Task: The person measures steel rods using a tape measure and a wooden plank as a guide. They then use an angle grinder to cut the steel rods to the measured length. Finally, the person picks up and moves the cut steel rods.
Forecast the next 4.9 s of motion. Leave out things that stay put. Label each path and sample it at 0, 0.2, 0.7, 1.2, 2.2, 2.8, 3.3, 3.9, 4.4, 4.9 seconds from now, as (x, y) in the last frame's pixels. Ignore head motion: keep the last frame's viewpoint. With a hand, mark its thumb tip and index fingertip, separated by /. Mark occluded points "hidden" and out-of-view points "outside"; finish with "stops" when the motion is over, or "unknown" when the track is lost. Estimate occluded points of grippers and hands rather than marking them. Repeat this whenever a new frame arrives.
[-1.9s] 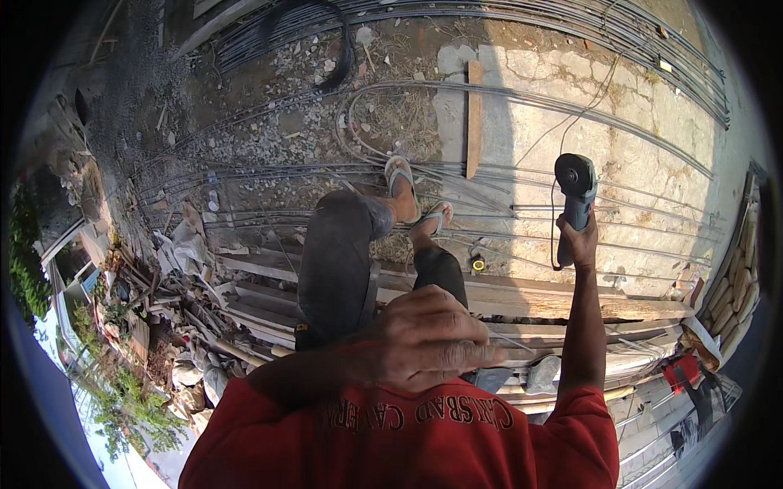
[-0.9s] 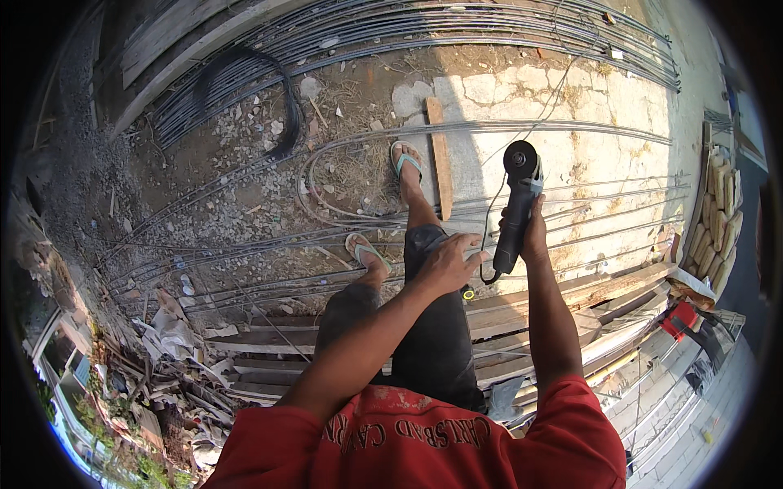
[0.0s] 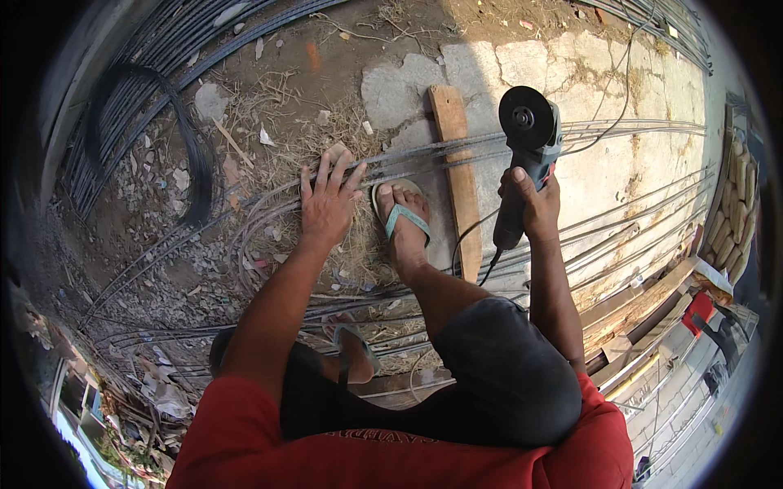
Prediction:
angle grinder: (526, 159) (533, 151) (555, 179) (547, 169) (494, 199) (489, 190) (490, 185) (485, 166) (489, 198) (615, 320)
long bent steel rod: (477, 159) (477, 159) (477, 159) (477, 159) (477, 159) (477, 159) (477, 159) (477, 159) (477, 159) (500, 166)
left hand: (367, 194)/(361, 157) (487, 235)/(467, 184) (520, 269)/(512, 246) (522, 258)/(507, 236) (414, 166)/(403, 142) (415, 163)/(402, 141) (415, 163)/(403, 140) (417, 161)/(403, 139) (419, 161)/(406, 140) (367, 160)/(368, 148)
right hand: (532, 167)/(519, 166) (576, 167)/(520, 159) (593, 198)/(547, 171) (592, 173)/(540, 164) (482, 207)/(498, 198) (474, 199)/(498, 192) (475, 196)/(501, 185) (470, 177)/(495, 164) (475, 213)/(502, 199) (590, 331)/(598, 324)

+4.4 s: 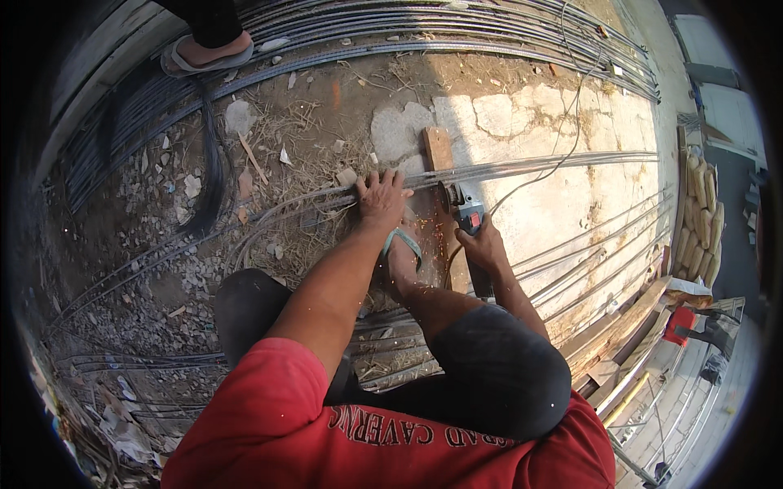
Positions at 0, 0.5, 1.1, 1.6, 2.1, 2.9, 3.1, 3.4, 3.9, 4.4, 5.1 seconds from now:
angle grinder: (470, 220) (598, 298) (528, 255) (512, 244) (481, 233) (479, 227) stops
long bent steel rod: (477, 178) (478, 196) (480, 204) (477, 217) (454, 212) (444, 212) (443, 212) (443, 210) (441, 212) (434, 209) (429, 211)
left hand: (411, 191)/(399, 174) (366, 190)/(367, 179) (356, 207)/(356, 196) (366, 228)/(366, 222) (382, 219)/(368, 219) (384, 218)/(371, 223) stops
right hand: (459, 232)/(480, 222) (578, 314)/(583, 309) (518, 264)/(525, 255) (498, 250)/(504, 246) (471, 241)/(486, 234) (468, 236)/(486, 228) stops

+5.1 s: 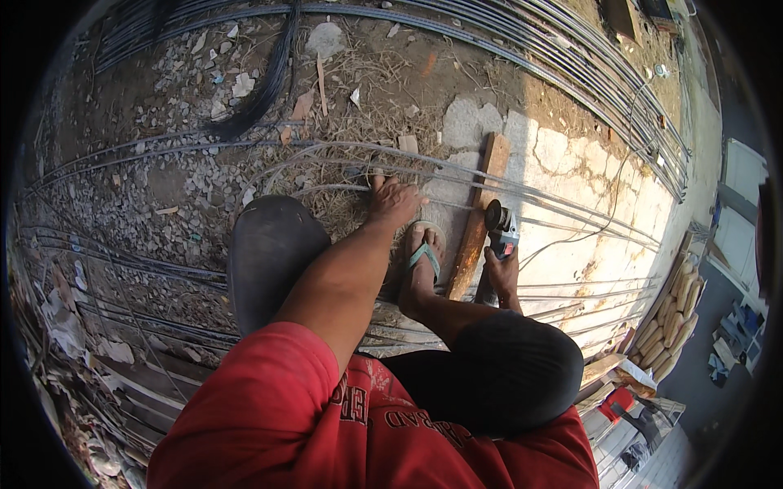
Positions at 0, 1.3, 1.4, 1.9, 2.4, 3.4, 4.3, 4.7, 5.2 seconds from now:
long bent steel rod: (489, 187) (489, 187) (489, 187) (489, 187) (489, 187) (489, 187) (489, 195) (487, 197) (483, 203)
left hand: (426, 200)/(410, 200) (426, 200)/(410, 198) (426, 200)/(410, 199) (425, 198)/(411, 197) (427, 199)/(411, 198) (426, 202)/(419, 190) (425, 180)/(417, 177) (431, 185)/(415, 183) (427, 187)/(408, 181)
right hand: (489, 249)/(504, 244) (487, 254)/(500, 247) (487, 254)/(501, 247) (488, 251)/(503, 243) (490, 250)/(504, 242) (501, 254)/(507, 251) (505, 237)/(513, 236) (501, 237)/(511, 237) (497, 240)/(510, 238)

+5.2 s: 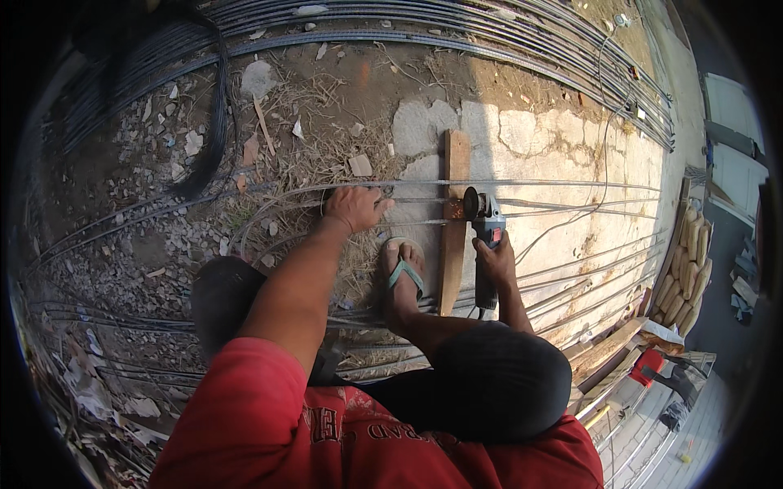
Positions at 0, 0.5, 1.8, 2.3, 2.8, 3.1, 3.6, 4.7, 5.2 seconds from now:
left hand: (390, 202)/(372, 198) (396, 220)/(376, 195) stops

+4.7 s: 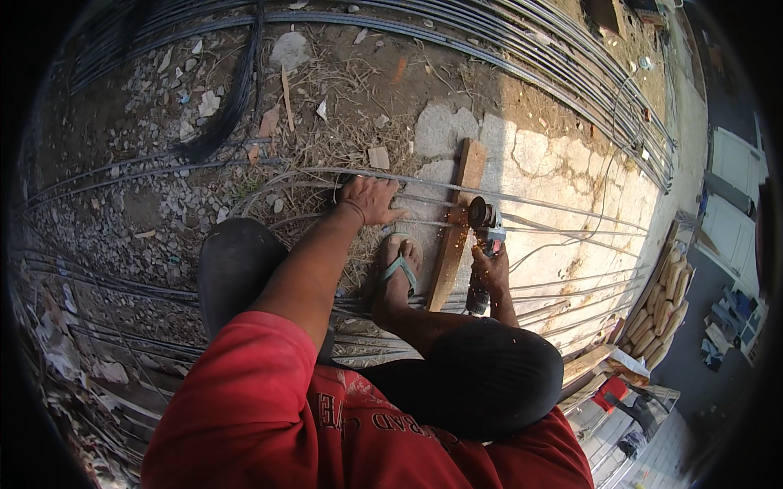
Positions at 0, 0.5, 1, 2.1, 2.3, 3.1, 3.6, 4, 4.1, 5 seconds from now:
angle grinder: (489, 240) (494, 246) (508, 268) (492, 223) stops
left hand: (405, 215)/(388, 186) (408, 217)/(393, 189) (364, 172)/(347, 170) (380, 164)/(367, 158) (379, 164)/(366, 157) (392, 166)/(374, 158) stops
right hand: (474, 248)/(485, 242) (484, 254)/(491, 250) (497, 270)/(504, 266) (481, 226)/(492, 225) (481, 225)/(493, 222) (482, 232)/(494, 226) (482, 231)/(494, 225) stops

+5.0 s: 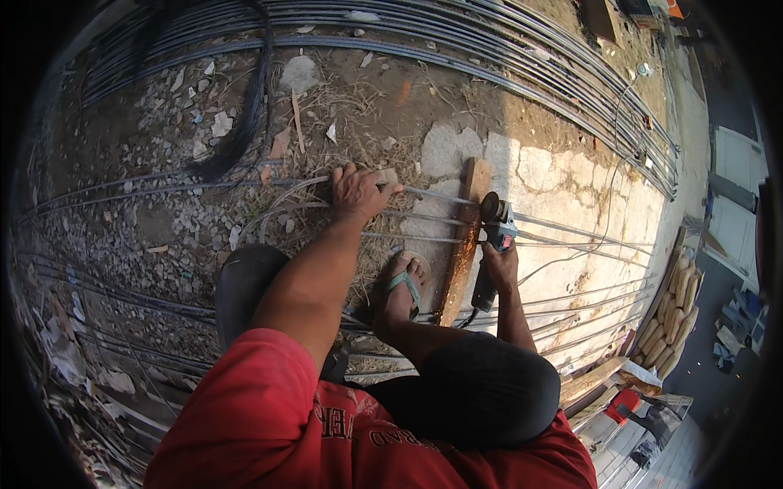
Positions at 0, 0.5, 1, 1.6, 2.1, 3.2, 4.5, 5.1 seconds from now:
angle grinder: (497, 237) (498, 238) (495, 238) (496, 237) (499, 237) (492, 238) (584, 309) (610, 192)
long bent steel rod: (475, 203) (476, 204) (472, 204) (472, 204) (476, 204) (473, 208) (504, 217) (504, 217)
left hand: (401, 187)/(381, 178) (402, 187)/(382, 178) (403, 188)/(381, 177) (402, 187)/(380, 179) (403, 188)/(380, 179) (404, 186)/(383, 176) (438, 319)/(444, 307) (450, 254)/(453, 235)
right hand: (486, 244)/(496, 237) (486, 246)/(495, 238) (486, 245)/(493, 240) (487, 242)/(492, 239) (488, 242)/(493, 240) (488, 243)/(494, 240) (565, 311)/(569, 312) (602, 208)/(622, 199)

